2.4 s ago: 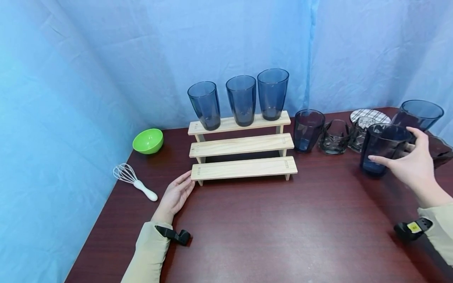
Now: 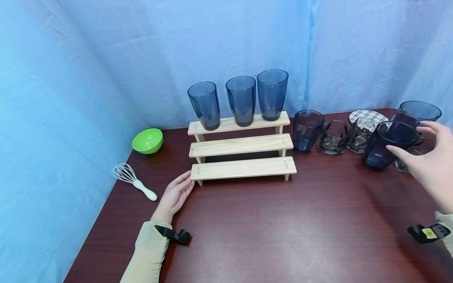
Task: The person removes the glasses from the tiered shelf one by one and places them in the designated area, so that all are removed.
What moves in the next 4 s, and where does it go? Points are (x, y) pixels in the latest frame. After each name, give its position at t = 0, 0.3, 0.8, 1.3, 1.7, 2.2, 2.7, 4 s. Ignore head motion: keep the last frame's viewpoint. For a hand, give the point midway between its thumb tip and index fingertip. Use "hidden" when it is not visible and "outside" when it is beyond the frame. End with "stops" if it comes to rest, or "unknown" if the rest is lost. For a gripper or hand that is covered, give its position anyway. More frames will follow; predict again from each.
right hand: (406, 132) (386, 137) (350, 140) (332, 133) (316, 120) (304, 109) (295, 95) (279, 88)

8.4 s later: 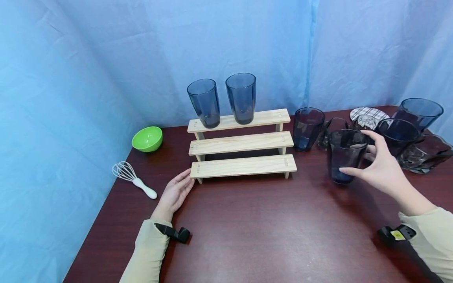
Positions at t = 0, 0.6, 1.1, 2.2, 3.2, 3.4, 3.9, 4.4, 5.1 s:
tall blue glass tumbler: (345, 156) (351, 157) (355, 154) (352, 149) (350, 146) stops
right hand: (353, 146) (359, 147) (362, 148) (363, 143) (366, 141) (367, 142) (367, 150) (340, 156) (308, 151)

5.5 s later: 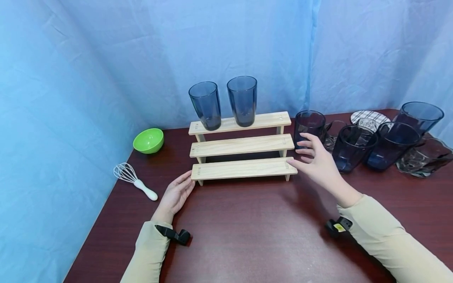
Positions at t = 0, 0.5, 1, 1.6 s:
right hand: (297, 146) (286, 125) (276, 106) (268, 98)

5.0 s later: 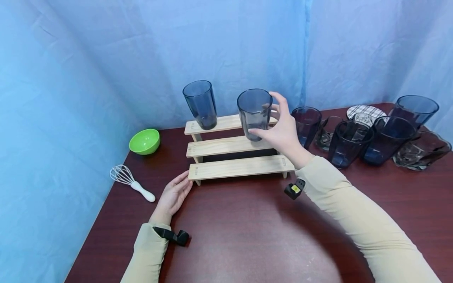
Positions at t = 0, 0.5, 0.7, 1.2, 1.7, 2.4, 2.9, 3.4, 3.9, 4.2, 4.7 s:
tall blue glass tumbler: (255, 115) (268, 122) (275, 125) (293, 135) (307, 148) (311, 159) (313, 159) (314, 158) (314, 157) (312, 153) (311, 148)
right hand: (263, 112) (277, 117) (284, 120) (302, 132) (315, 144) (317, 153) (320, 152) (323, 153) (323, 151) (323, 148) (321, 143)

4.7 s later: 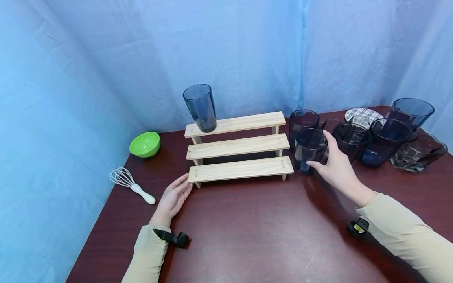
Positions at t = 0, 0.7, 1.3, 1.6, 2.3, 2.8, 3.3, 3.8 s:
right hand: (320, 145) (319, 145) (325, 147) (325, 149) (296, 145) (273, 138) (258, 125) (239, 112)

